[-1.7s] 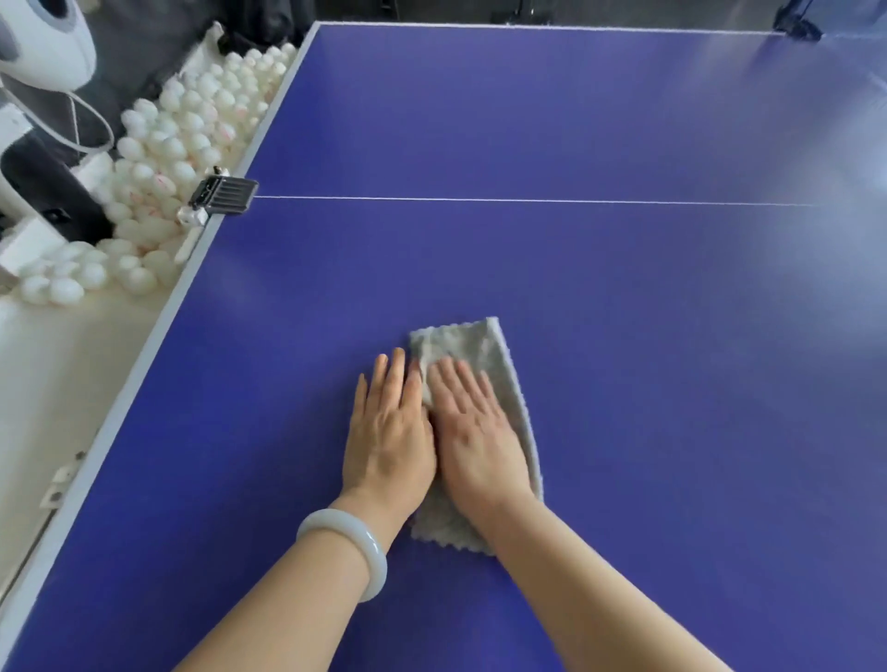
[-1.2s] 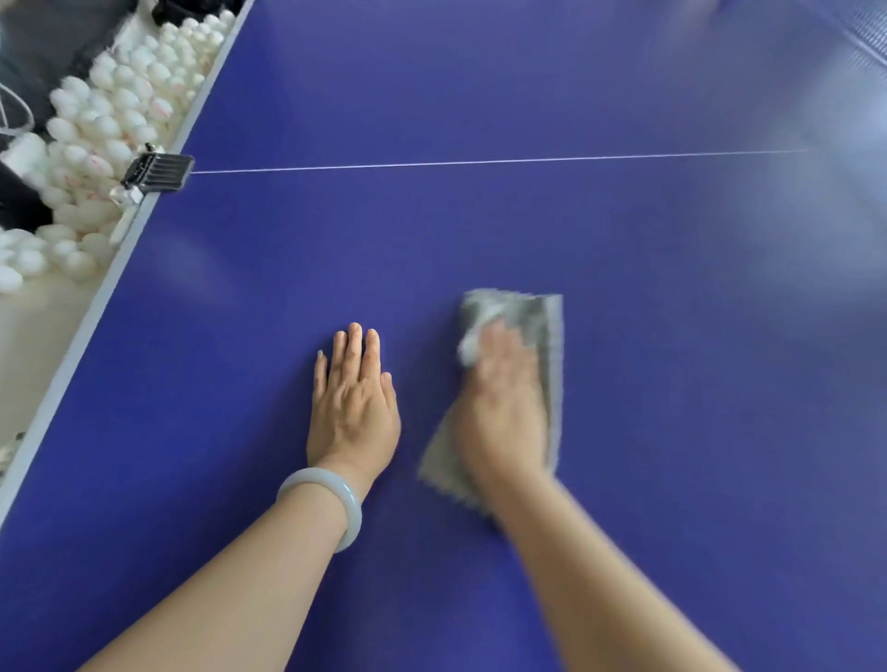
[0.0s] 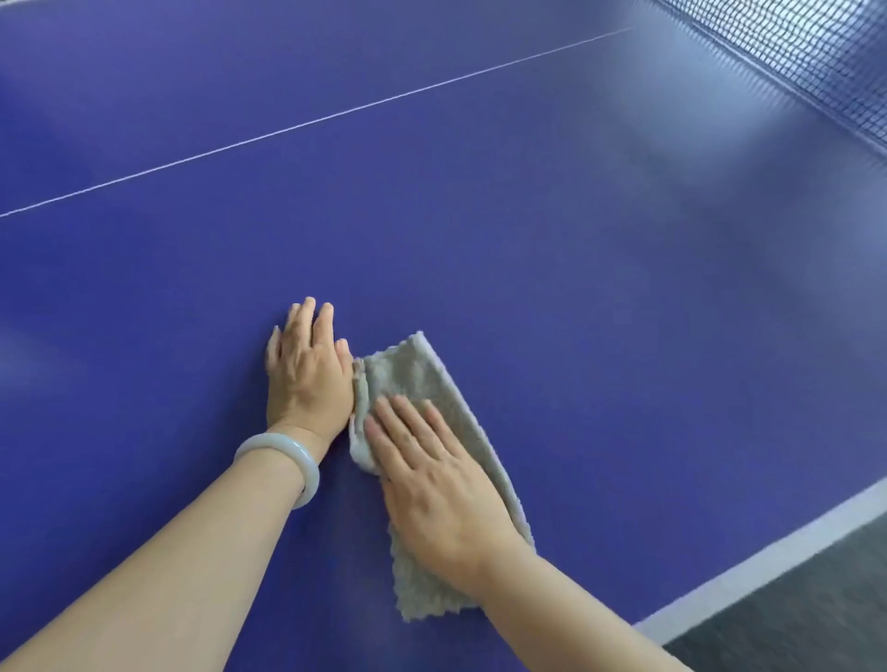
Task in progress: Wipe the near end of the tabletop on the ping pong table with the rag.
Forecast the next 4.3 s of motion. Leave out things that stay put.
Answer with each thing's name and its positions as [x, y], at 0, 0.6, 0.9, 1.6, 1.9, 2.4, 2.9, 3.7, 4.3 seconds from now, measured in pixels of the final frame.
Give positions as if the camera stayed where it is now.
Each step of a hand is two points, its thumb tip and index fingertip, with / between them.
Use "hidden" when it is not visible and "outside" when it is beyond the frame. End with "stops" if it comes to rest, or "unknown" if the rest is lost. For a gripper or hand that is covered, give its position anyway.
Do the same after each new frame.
gray rag: [435, 474] [373, 379] [579, 223] [500, 157] [270, 201] [499, 164] [628, 159] [626, 89] [764, 125]
left hand: [337, 341]/[321, 305] [297, 341]/[282, 306] [302, 306]/[284, 279] [274, 263]/[230, 241] [273, 260]/[233, 238] [284, 275]/[256, 255] [482, 182]/[465, 149] [536, 151]/[515, 125] [534, 152]/[517, 128]
right hand: [394, 468]/[378, 412] [332, 374]/[305, 336] [559, 194]/[573, 165] [483, 146]/[492, 112] [240, 195]/[213, 182] [483, 147]/[486, 115] [610, 135]/[620, 108] [605, 78]/[591, 59] [747, 98]/[748, 76]

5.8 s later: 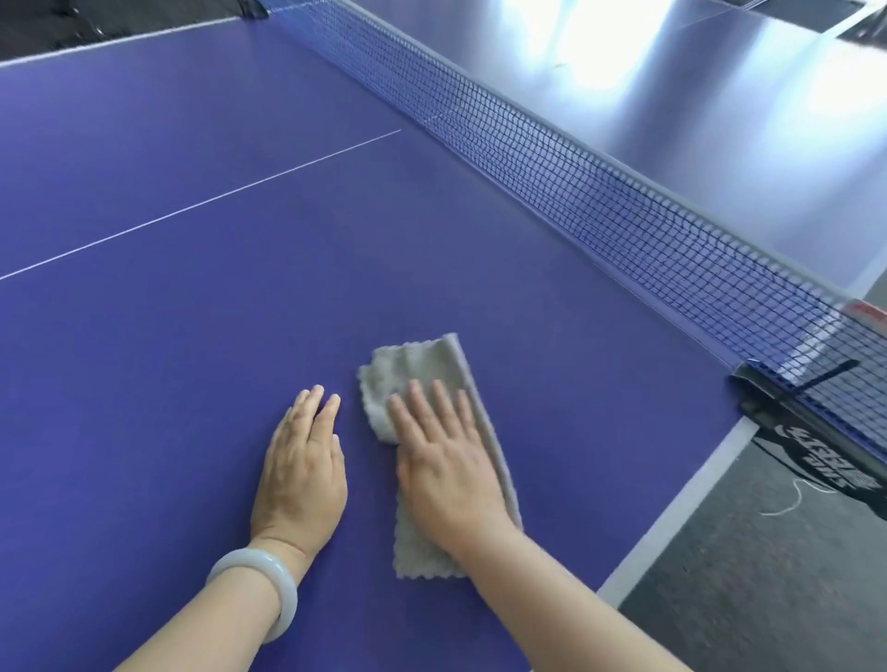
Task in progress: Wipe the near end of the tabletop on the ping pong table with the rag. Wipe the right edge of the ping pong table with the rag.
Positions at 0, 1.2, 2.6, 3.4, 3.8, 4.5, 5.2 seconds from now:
gray rag: [441, 450] [404, 493] [456, 563] outside hidden hidden hidden
left hand: [327, 440]/[328, 402] [325, 429]/[319, 389] outside outside unknown
right hand: [411, 443]/[402, 392] [354, 489]/[348, 434] [421, 547]/[414, 488] outside unknown

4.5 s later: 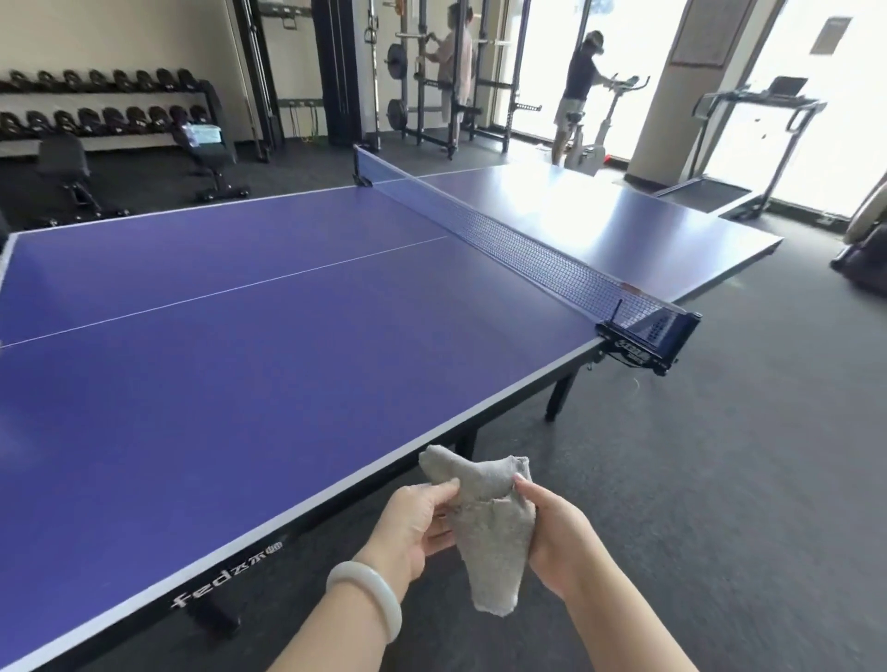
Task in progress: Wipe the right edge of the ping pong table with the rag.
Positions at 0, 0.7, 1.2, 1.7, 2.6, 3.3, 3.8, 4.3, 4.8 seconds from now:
gray rag: [488, 522] outside outside outside outside outside outside [41, 665] [101, 635]
left hand: [461, 483]/[467, 488] outside/[467, 654] outside outside outside [131, 576]/[152, 554] [126, 577]/[151, 558] [131, 573]/[154, 556] [132, 572]/[158, 556]
right hand: [509, 479]/[487, 486] outside outside outside outside outside outside [58, 668]/[116, 656] [124, 635]/[171, 623]

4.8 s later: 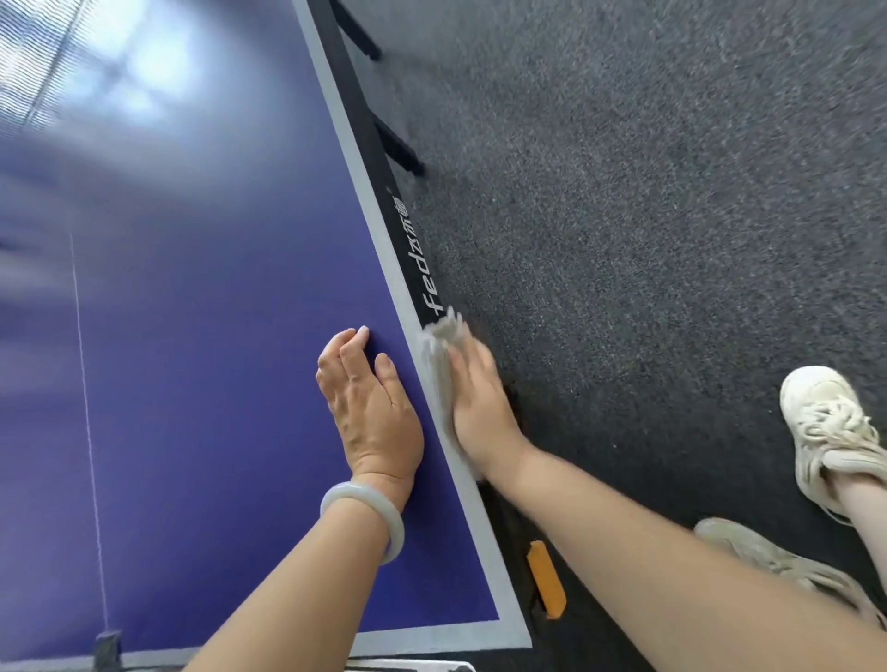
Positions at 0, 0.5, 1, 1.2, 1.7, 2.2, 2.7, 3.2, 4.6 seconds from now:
gray rag: [445, 388] [413, 334] [391, 255] [428, 382] [402, 300] [400, 281] [405, 268] [408, 250] [386, 162]
left hand: [376, 357]/[366, 332] [372, 360]/[366, 334] [368, 358]/[362, 331] [368, 362]/[365, 332] [339, 322]/[346, 300] [319, 204]/[296, 178] [314, 199]/[293, 178] [320, 208]/[295, 182] [272, 54]/[252, 46]
right hand: [446, 346]/[454, 321] [407, 315]/[436, 297] [378, 228]/[407, 234] [420, 356]/[446, 329] [387, 278]/[419, 273] [387, 242]/[416, 239] [400, 220]/[407, 229] [405, 196]/[402, 212] [379, 119]/[375, 171]

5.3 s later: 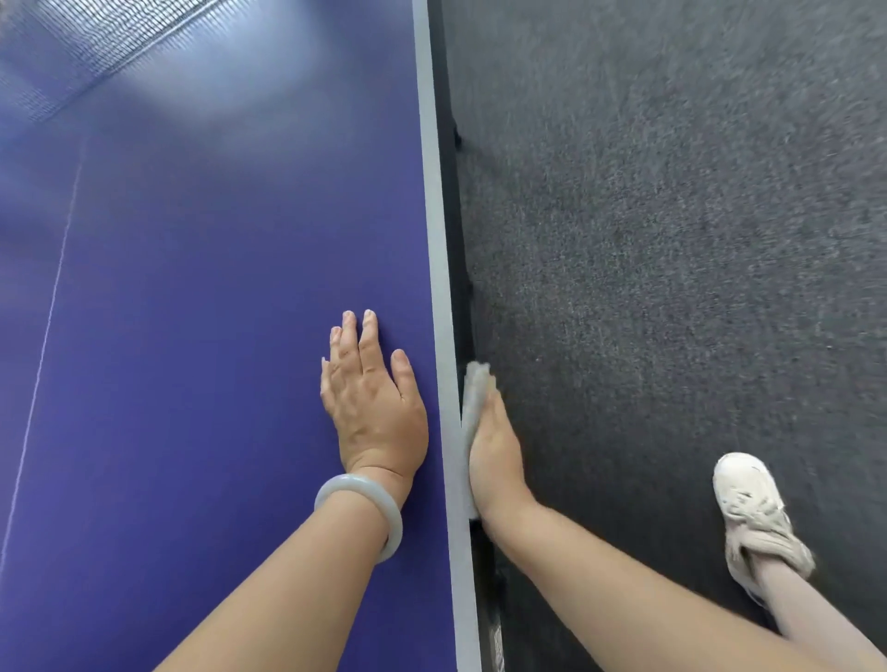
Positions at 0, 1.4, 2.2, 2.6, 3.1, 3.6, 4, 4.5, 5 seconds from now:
gray rag: [471, 432] [456, 379] [449, 290] [455, 277] [463, 289] [456, 224] [442, 119] [434, 79] [433, 65]
left hand: [391, 352]/[365, 313] [396, 351]/[366, 313] [386, 166]/[361, 143] [377, 163]/[363, 137] [377, 165]/[361, 139] [380, 164]/[361, 138] [382, 163]/[361, 139] [380, 159]/[361, 140] [381, 81]/[365, 60]
right hand: [491, 379]/[482, 359] [478, 332]/[457, 344] [473, 246]/[449, 270] [472, 224]/[448, 258] [477, 248]/[454, 245] [468, 187]/[466, 208] [453, 85]/[436, 104] [424, 43]/[448, 76] [413, 25]/[435, 66]

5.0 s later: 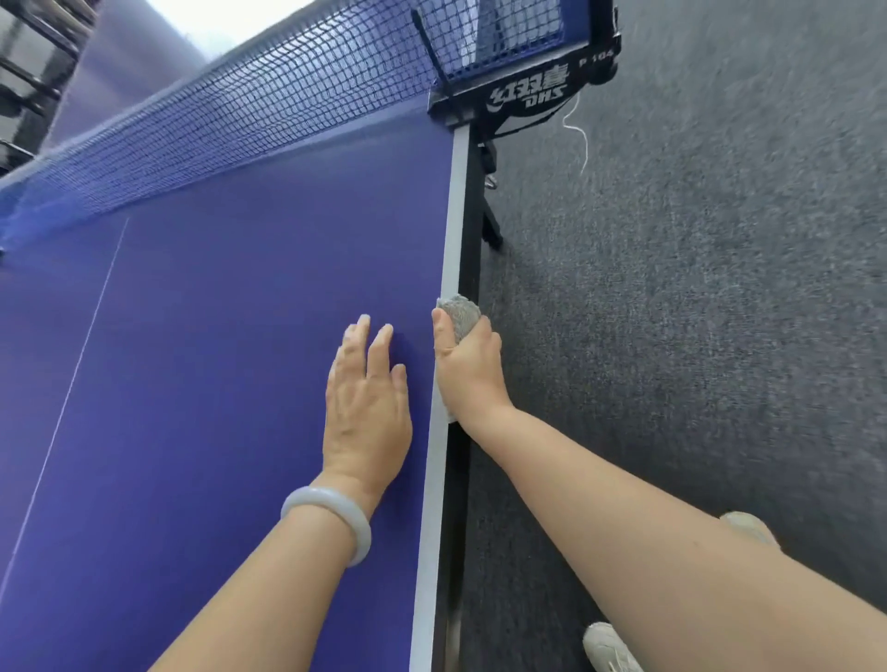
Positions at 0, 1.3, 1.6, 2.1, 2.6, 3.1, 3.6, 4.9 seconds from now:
gray rag: [456, 337] [467, 160] [466, 146] [464, 214] [454, 328] [449, 401] [449, 409] [449, 526]
left hand: [390, 370]/[378, 332] [388, 301]/[361, 270] [388, 299]/[361, 269] [387, 299]/[360, 271] [387, 300]/[360, 271] [387, 301]/[361, 272] [375, 306]/[364, 276] [381, 517]/[370, 462]
right hand: [437, 309]/[461, 321] [447, 149]/[477, 170] [448, 137]/[472, 163] [438, 190]/[466, 211] [432, 298]/[466, 300] [427, 383]/[468, 360] [418, 392]/[449, 382] [435, 512]/[451, 473]

